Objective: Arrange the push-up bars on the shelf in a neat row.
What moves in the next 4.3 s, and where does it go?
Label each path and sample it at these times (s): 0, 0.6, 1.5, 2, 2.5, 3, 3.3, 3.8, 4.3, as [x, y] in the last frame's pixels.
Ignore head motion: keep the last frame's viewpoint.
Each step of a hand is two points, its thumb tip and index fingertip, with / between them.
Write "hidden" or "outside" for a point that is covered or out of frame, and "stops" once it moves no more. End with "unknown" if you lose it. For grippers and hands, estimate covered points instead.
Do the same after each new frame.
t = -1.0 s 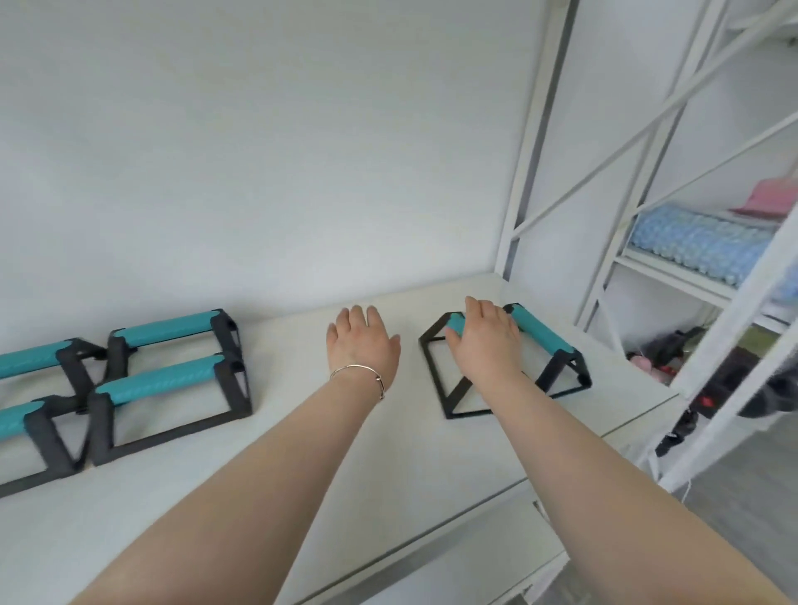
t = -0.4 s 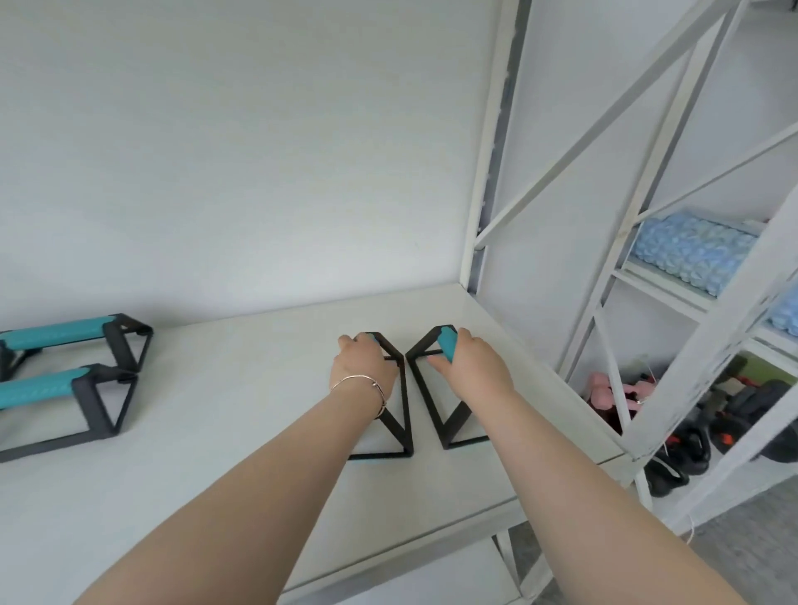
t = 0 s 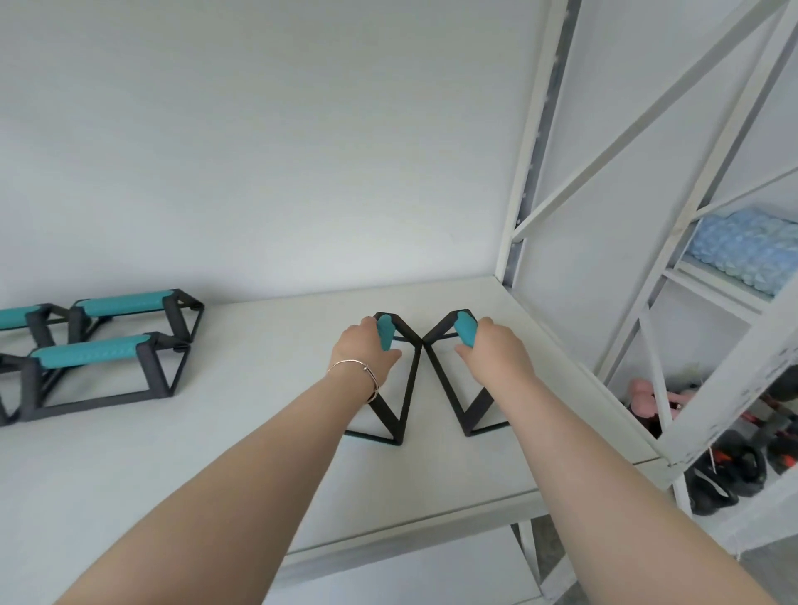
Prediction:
black push-up bar with teal grip: [379, 372] [172, 420] outside outside outside outside outside outside outside
black push-up bar with teal grip: [474, 368] [309, 383] outside outside outside outside outside outside outside
left hand: [397, 349]/[374, 331] [187, 403]/[202, 367] outside outside outside outside outside outside outside
right hand: [463, 344]/[483, 340] [308, 370]/[300, 351] [28, 442]/[22, 410] outside/[8, 413] [8, 440]/[12, 414] [9, 441]/[14, 414] [10, 440]/[15, 413] [14, 439]/[19, 412] [4, 440]/[15, 413]

